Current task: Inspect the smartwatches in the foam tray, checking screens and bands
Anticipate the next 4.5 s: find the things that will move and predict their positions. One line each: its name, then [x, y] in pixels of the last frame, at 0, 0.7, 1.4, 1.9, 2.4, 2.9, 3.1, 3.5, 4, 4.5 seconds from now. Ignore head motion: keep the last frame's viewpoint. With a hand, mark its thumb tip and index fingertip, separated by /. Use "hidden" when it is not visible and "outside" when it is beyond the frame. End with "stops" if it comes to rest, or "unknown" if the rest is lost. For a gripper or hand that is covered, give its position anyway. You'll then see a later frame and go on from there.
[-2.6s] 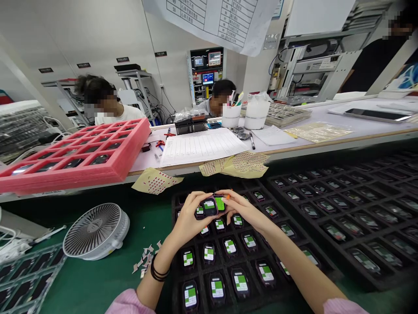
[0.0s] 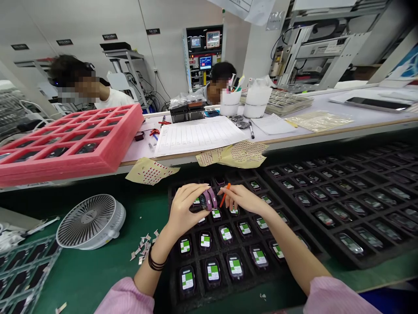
orange stylus: [225, 195] [266, 202] [264, 205] [259, 209] [238, 196] [234, 197] [235, 197] [234, 197] [235, 198] [241, 195]
purple smartwatch: [206, 201] [209, 203] [210, 205] [210, 205] [208, 201] [212, 199] [213, 199] [210, 196] [211, 196] [197, 190]
purple smartwatch: [213, 198] [216, 201] [217, 203] [216, 202] [216, 198] [221, 196] stops
left hand: [209, 204]/[210, 189] [214, 211]/[215, 191] [215, 211]/[215, 191] [214, 212]/[215, 192] [208, 205]/[211, 189] [215, 208]/[215, 189] [214, 206]/[215, 189] [211, 204]/[216, 197] [213, 206]/[216, 195] [203, 199]/[185, 176]
right hand: [220, 189]/[218, 198] [253, 200]/[238, 207] [246, 201]/[232, 207] [240, 205]/[227, 210] [220, 196]/[229, 197] [215, 200]/[230, 198] [215, 200]/[230, 198] [216, 206]/[230, 200] [216, 205]/[232, 200] [223, 192]/[237, 197]

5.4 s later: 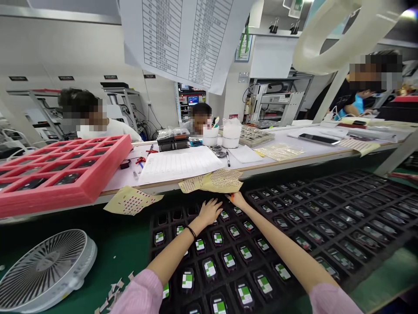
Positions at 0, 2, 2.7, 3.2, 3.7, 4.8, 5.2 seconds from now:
orange stylus: [231, 198] outside [183, 224] [177, 228] [200, 210] [208, 220] [208, 220]
purple smartwatch: [159, 236] [159, 236] [158, 243] [158, 242] [159, 228] [164, 219] [169, 228]
purple smartwatch: [180, 229] [180, 229] [176, 234] [176, 233] [184, 215] [192, 223] [193, 222]
left hand: [222, 209]/[224, 203] outside [161, 251]/[162, 236] [159, 252]/[162, 236] [166, 235]/[161, 224] [171, 226]/[170, 210] [179, 237]/[175, 216]
right hand: [223, 190]/[223, 189] outside [180, 228]/[177, 228] [173, 228]/[171, 232] [185, 212]/[183, 208] [192, 231]/[192, 215] [191, 231]/[193, 214]

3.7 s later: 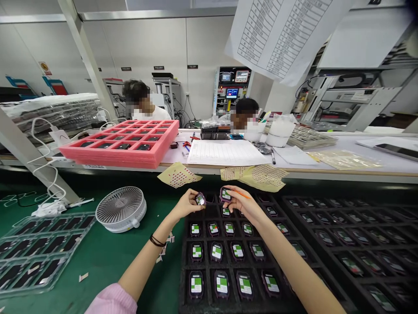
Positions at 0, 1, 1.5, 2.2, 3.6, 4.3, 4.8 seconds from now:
orange stylus: [240, 194] [247, 204] stops
purple smartwatch: [201, 200] [210, 193] [214, 201] [216, 204] [217, 206] [216, 202] [214, 202]
purple smartwatch: [226, 194] [233, 202] [234, 202] [230, 205] [231, 208] [233, 203] [231, 204]
left hand: [203, 208]/[200, 198] [213, 200]/[211, 188] [220, 210]/[216, 194] [220, 207]/[217, 197] [219, 201]/[220, 199] [221, 211]/[218, 194] [218, 201]/[216, 195]
right hand: [227, 192]/[223, 189] [231, 209]/[231, 197] [231, 209]/[231, 196] [230, 207]/[227, 200] [233, 204]/[228, 202] [232, 213]/[231, 197] [230, 210]/[228, 199]

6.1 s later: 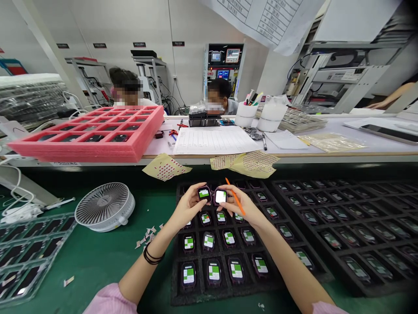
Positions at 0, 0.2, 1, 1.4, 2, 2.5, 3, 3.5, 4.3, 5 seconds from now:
orange stylus: [236, 197] [236, 196] [238, 197] [236, 197] [239, 196] [236, 197] [237, 196] [240, 196] [231, 203] [231, 208]
purple smartwatch: [204, 194] [204, 196] [204, 201] [204, 195] [203, 204] [203, 198] [199, 201] [205, 197] [211, 208] [216, 213]
purple smartwatch: [221, 196] [222, 197] [226, 202] [223, 197] [230, 202] [224, 199] [223, 199] [224, 197] [217, 204] [222, 211]
left hand: [208, 199]/[206, 185] [205, 195]/[207, 188] [204, 192]/[208, 192] [209, 200]/[207, 187] [208, 195]/[208, 196] [211, 203]/[206, 191] [203, 191]/[204, 195] [210, 206]/[208, 188] [213, 214]/[218, 198] [218, 220]/[225, 203]
right hand: [220, 203]/[219, 190] [221, 198]/[219, 191] [222, 195]/[222, 195] [220, 205]/[220, 192] [223, 194]/[224, 195] [220, 206]/[220, 193] [222, 198]/[220, 193] [225, 192]/[220, 189] [217, 211]/[210, 195] [218, 221]/[212, 204]

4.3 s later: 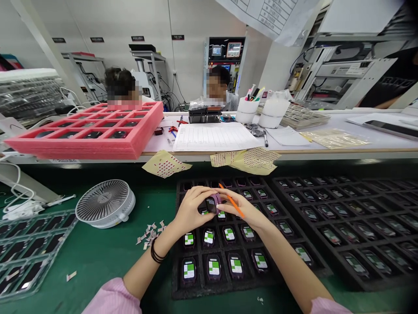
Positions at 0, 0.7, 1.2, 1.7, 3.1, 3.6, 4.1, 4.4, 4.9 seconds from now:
orange stylus: [231, 200] [231, 205] [255, 195] [267, 214] [264, 208] [271, 203] [256, 201] [249, 194] [237, 189]
purple smartwatch: [211, 205] [216, 210] [214, 207] [214, 208] [212, 203] [198, 196] [187, 193] [185, 201] [185, 201]
purple smartwatch: [217, 201] [222, 208] [220, 205] [221, 207] [218, 202] [202, 196] [203, 200] [203, 200] hidden
left hand: [213, 210]/[218, 195] [218, 217]/[225, 200] [215, 214]/[219, 196] [215, 216]/[220, 197] [213, 211]/[216, 192] [199, 202]/[201, 192] [189, 200]/[190, 188] [194, 202]/[196, 194] [217, 204]/[218, 194]
right hand: [217, 208]/[210, 193] [218, 218]/[211, 201] [252, 189]/[231, 188] [265, 200]/[240, 217] [258, 194]/[237, 207] [264, 190]/[243, 201] [249, 191]/[231, 197] [238, 186]/[230, 191] [235, 192]/[232, 191]

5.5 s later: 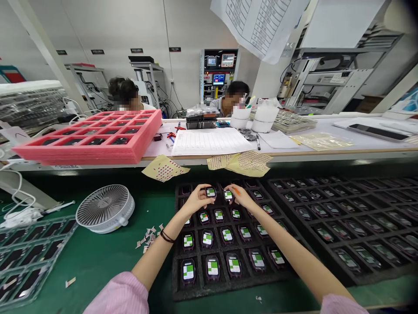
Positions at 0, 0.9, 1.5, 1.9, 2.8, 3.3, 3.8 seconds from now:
purple smartwatch: [210, 192] [201, 191] [204, 187] [205, 188] [204, 187] [204, 189] [204, 192]
purple smartwatch: [228, 195] [220, 195] [222, 196] [222, 196] [220, 192] [221, 195] [223, 195]
left hand: [215, 199]/[211, 186] [203, 192]/[204, 188] [205, 191]/[204, 188] [204, 193]/[205, 187] [207, 198]/[202, 187] [204, 192]/[203, 188] [201, 190]/[203, 191]
right hand: [228, 187]/[223, 189] [223, 194]/[217, 188] [221, 194]/[218, 191] [223, 195]/[218, 190] [221, 198]/[218, 187] [221, 194]/[219, 188] [224, 189]/[220, 189]

